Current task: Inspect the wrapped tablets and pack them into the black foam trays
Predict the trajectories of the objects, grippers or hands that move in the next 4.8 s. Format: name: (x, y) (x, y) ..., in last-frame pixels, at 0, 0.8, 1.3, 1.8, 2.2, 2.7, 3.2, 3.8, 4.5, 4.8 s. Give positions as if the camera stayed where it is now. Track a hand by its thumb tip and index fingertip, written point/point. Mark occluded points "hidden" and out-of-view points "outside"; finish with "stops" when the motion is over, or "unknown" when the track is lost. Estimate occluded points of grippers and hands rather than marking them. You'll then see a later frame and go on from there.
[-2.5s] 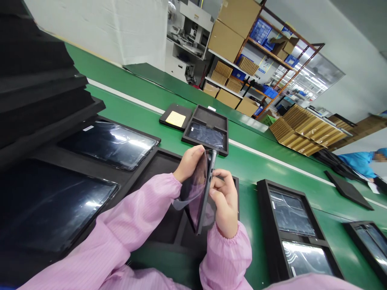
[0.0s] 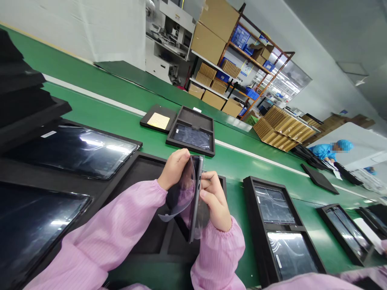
plastic-wrapped tablet: (190, 197) (185, 214) (184, 217) (181, 217) (167, 194) (168, 191) (169, 192) (171, 195) (170, 192) (171, 186)
left hand: (190, 150)/(184, 164) (193, 162)/(187, 171) (193, 163)/(188, 172) (180, 153)/(181, 164) (179, 128)/(177, 143) (179, 133)/(177, 148) (181, 134)/(179, 149) (184, 134)/(182, 149) (181, 133)/(179, 148) (173, 134)/(175, 145)
right hand: (197, 190)/(200, 181) (192, 207)/(196, 193) (184, 215)/(196, 195) (184, 223)/(195, 201) (157, 259)/(168, 234) (162, 224)/(171, 230) (168, 223)/(171, 230) (169, 231)/(174, 232) (170, 202)/(175, 215) (169, 210)/(181, 212)

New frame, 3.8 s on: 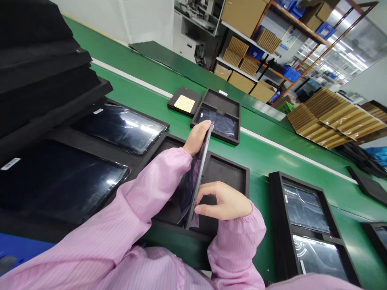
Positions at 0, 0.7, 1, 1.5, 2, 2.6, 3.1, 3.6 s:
plastic-wrapped tablet: (196, 177) (195, 174) (195, 168) (196, 180) (197, 181) (198, 182) (199, 183) (200, 188)
left hand: (213, 115)/(209, 133) (209, 115)/(206, 131) (199, 116)/(201, 128) (210, 126)/(208, 139) (212, 127)/(207, 141) (213, 128)/(208, 142) (211, 132)/(208, 143) (216, 128)/(212, 142)
right hand: (192, 211)/(198, 213) (194, 184)/(199, 197) (194, 192)/(206, 196) (198, 195)/(203, 200) (196, 220)/(204, 209) (204, 224)/(205, 212) (201, 200)/(218, 211) (202, 201)/(214, 214)

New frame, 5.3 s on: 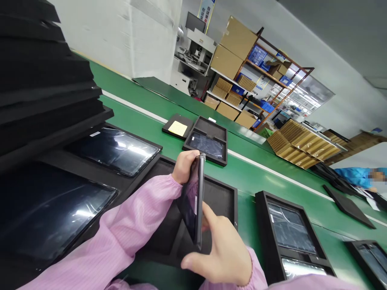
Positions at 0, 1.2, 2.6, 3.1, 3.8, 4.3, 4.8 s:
plastic-wrapped tablet: (195, 200) (182, 200) (176, 206) (233, 222) (196, 243) (189, 245) (188, 241)
left hand: (199, 148)/(194, 165) (155, 217)/(167, 204) (154, 231)/(161, 224) (159, 216)/(173, 211) (174, 190)/(176, 189) (168, 197)/(170, 198) (163, 190)/(164, 193)
right hand: (175, 257)/(187, 202) (199, 203)/(208, 187) (197, 224)/(196, 215) (242, 241)/(241, 231) (225, 265)/(221, 244) (217, 257)/(211, 242) (216, 253)/(211, 241)

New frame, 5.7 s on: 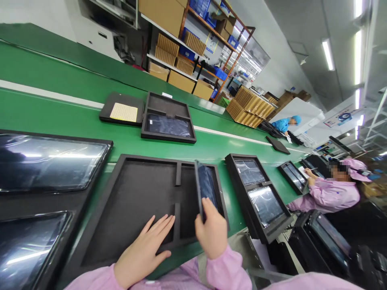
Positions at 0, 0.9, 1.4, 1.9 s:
plastic-wrapped tablet: (209, 192) (194, 193) stops
plastic-wrapped tablet: (169, 126) (166, 126) (169, 115) (157, 191)
right hand: (198, 215)/(198, 198) (175, 126)/(179, 125) (183, 113)/(185, 115) (162, 151)/(166, 156)

